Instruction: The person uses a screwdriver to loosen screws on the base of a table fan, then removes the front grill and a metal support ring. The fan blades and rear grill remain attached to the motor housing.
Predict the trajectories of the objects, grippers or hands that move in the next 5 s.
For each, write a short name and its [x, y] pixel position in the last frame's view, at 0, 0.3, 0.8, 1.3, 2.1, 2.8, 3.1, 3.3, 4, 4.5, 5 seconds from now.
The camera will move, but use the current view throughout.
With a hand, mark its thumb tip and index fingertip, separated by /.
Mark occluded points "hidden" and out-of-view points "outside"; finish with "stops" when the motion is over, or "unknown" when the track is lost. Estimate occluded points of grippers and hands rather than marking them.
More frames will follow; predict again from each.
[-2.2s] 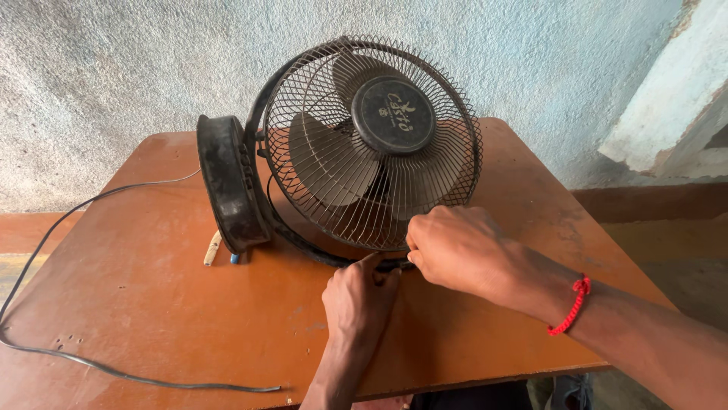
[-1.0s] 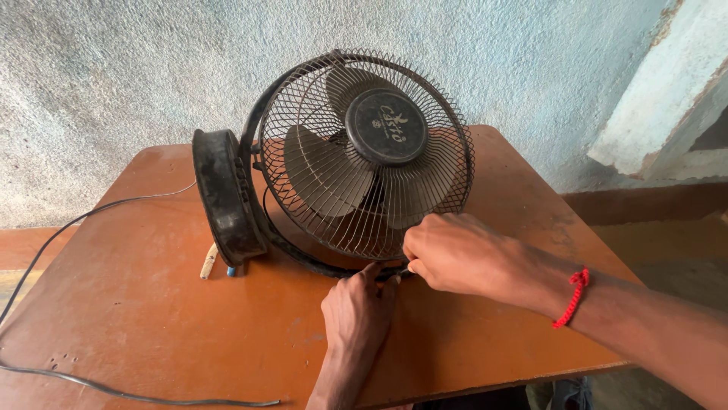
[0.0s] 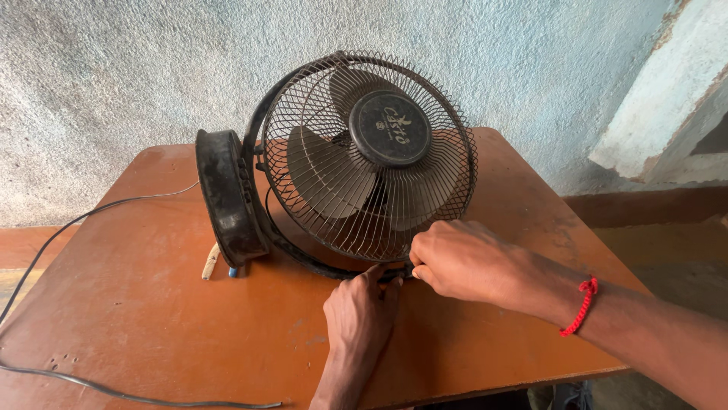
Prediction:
left hand: [397, 282]/[387, 268] [398, 281]/[388, 268] [401, 281]/[386, 266] [402, 281]/[387, 268] [397, 280]/[382, 272] [393, 282]/[381, 274] [392, 282]/[376, 286] [387, 280]/[378, 277] [382, 286]/[377, 275] [386, 284]/[381, 277] [388, 283]/[383, 274]
right hand: [416, 271]/[429, 274] [414, 269]/[423, 268] [410, 271]/[427, 272] [405, 272]/[425, 271] [425, 273]/[431, 277] [413, 268]/[415, 273] [416, 273]/[417, 274] [417, 278]/[420, 281] [406, 287]/[411, 289] [414, 279]/[412, 279] [412, 274]/[418, 277]

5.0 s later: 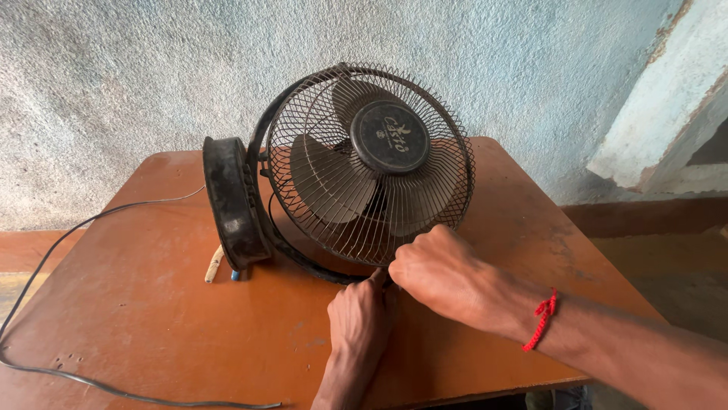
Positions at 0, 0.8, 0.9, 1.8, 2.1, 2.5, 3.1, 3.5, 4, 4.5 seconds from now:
blue-handled screwdriver: hidden hidden hidden hidden hidden hidden [443, 290] [449, 280] [449, 286] [458, 282]
right hand: [413, 277]/[419, 281] [421, 284]/[435, 280] [419, 284]/[434, 281] [418, 293]/[420, 298] [431, 301]/[430, 294] [427, 299]/[428, 294] [434, 298]/[444, 289] [439, 284]/[446, 281] [441, 287]/[443, 288] [457, 289]/[463, 297]

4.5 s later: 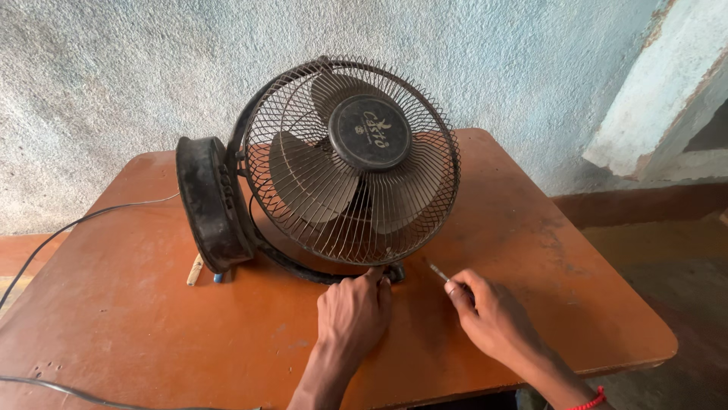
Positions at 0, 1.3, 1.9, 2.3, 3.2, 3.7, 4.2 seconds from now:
black table fan: [339, 170] [338, 190] [340, 199] [351, 168] [332, 162] [336, 160] [349, 170]
blue-handled screwdriver: [450, 281] hidden [477, 175] [522, 103] outside outside outside
left hand: [381, 280]/[376, 281] [219, 172]/[187, 145] [216, 183]/[187, 191] [216, 179]/[202, 196] [267, 235]/[278, 247] [269, 241]/[269, 256] [178, 173]/[209, 178]
right hand: [450, 289]/[457, 296] [456, 159]/[422, 176] [470, 175]/[446, 182] [504, 97]/[496, 125] outside outside outside

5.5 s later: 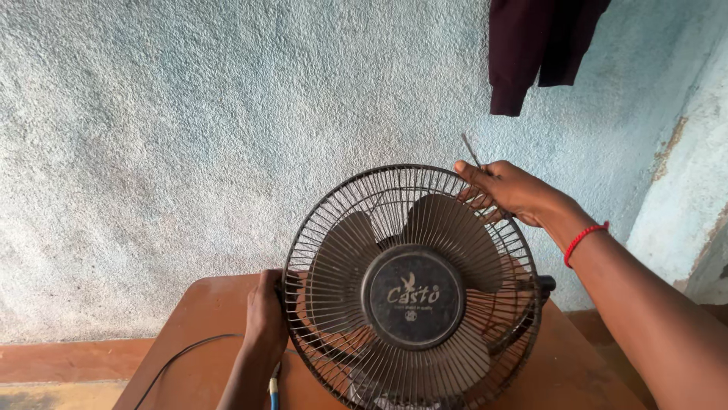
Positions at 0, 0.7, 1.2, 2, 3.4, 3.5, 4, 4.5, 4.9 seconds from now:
black table fan: [412, 298] [423, 303] [426, 309] [426, 300] [418, 294] [417, 294] [424, 293] stops
blue-handled screwdriver: [478, 161] [456, 198] [457, 197] [458, 195] [451, 202] [465, 181] [474, 187] [496, 190] [497, 266]
left hand: [273, 271]/[294, 277] [272, 270]/[296, 271] [267, 277]/[294, 273] [273, 279]/[298, 274] [270, 273]/[296, 279] [272, 271]/[297, 273] [371, 224]/[367, 212] [408, 277]/[404, 252] [401, 273]/[403, 271]
right hand: [455, 167]/[466, 194] [449, 213]/[460, 227] [455, 244]/[462, 256] [451, 206]/[457, 219] [449, 216]/[454, 226] [454, 195]/[453, 202] [453, 194]/[457, 217] [502, 202]/[507, 200] [504, 265]/[492, 271]

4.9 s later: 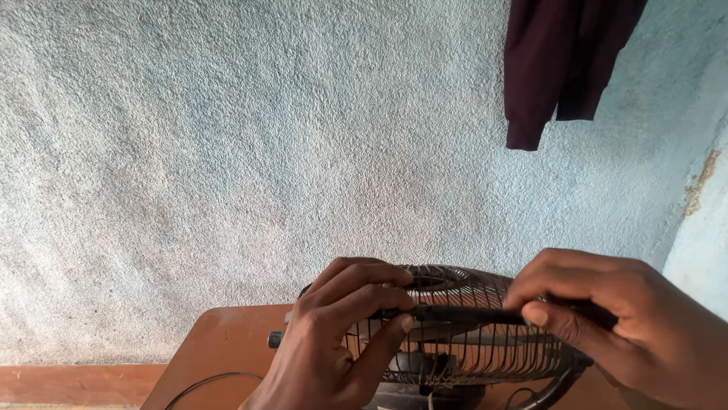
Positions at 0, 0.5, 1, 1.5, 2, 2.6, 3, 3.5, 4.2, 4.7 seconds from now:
black table fan: [435, 344] [437, 337] [439, 317] [444, 302] [442, 300] [440, 300] [438, 300] [433, 303] stops
blue-handled screwdriver: [512, 313] [498, 310] [516, 334] [479, 340] [479, 341] [477, 340] [477, 333] [474, 350] [508, 313] [476, 317]
left hand: [407, 320]/[409, 316] [398, 310]/[400, 310] [430, 325]/[420, 304] [434, 318]/[430, 303] [430, 317]/[428, 302] [427, 308]/[426, 297] [422, 310]/[425, 296] [426, 308]/[427, 295] [432, 314]/[426, 295] [433, 313]/[424, 297]
right hand: [520, 313]/[507, 318] [515, 319]/[497, 321] [522, 345]/[499, 324] [520, 348]/[509, 359] [518, 344]/[510, 358] [515, 336]/[508, 350] [516, 325]/[504, 331] [513, 334]/[526, 366] [518, 320]/[505, 323] [522, 334]/[489, 314]

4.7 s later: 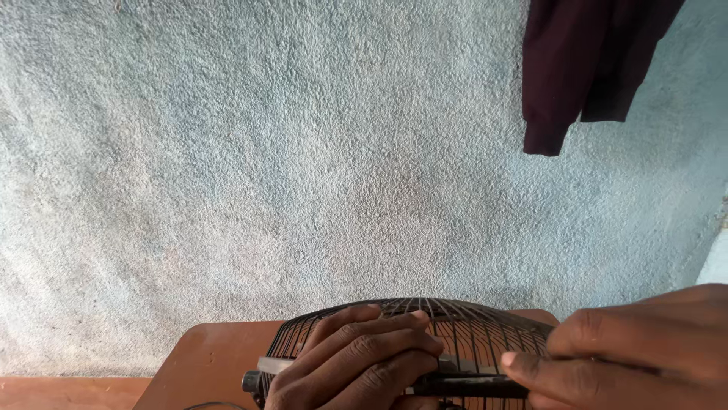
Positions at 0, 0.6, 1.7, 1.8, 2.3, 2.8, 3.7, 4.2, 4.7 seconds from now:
black table fan: [438, 364] [436, 367] [438, 383] [437, 385] [432, 378] [426, 383] [419, 381] [429, 391] [432, 403]
blue-handled screwdriver: [495, 380] [510, 397] outside outside hidden hidden [608, 353] [626, 362] [638, 363]
left hand: [441, 386]/[429, 358] [439, 366]/[416, 380] [436, 397]/outside [434, 399]/outside outside/[448, 386] outside [276, 304]/[282, 353] [279, 316]/[301, 338] [274, 355]/[283, 328]
right hand: outside/[513, 378] outside/[523, 383] outside outside outside/[550, 402] outside/[614, 387] [585, 360]/[568, 389] [593, 367]/[573, 386] [606, 370]/[575, 374]

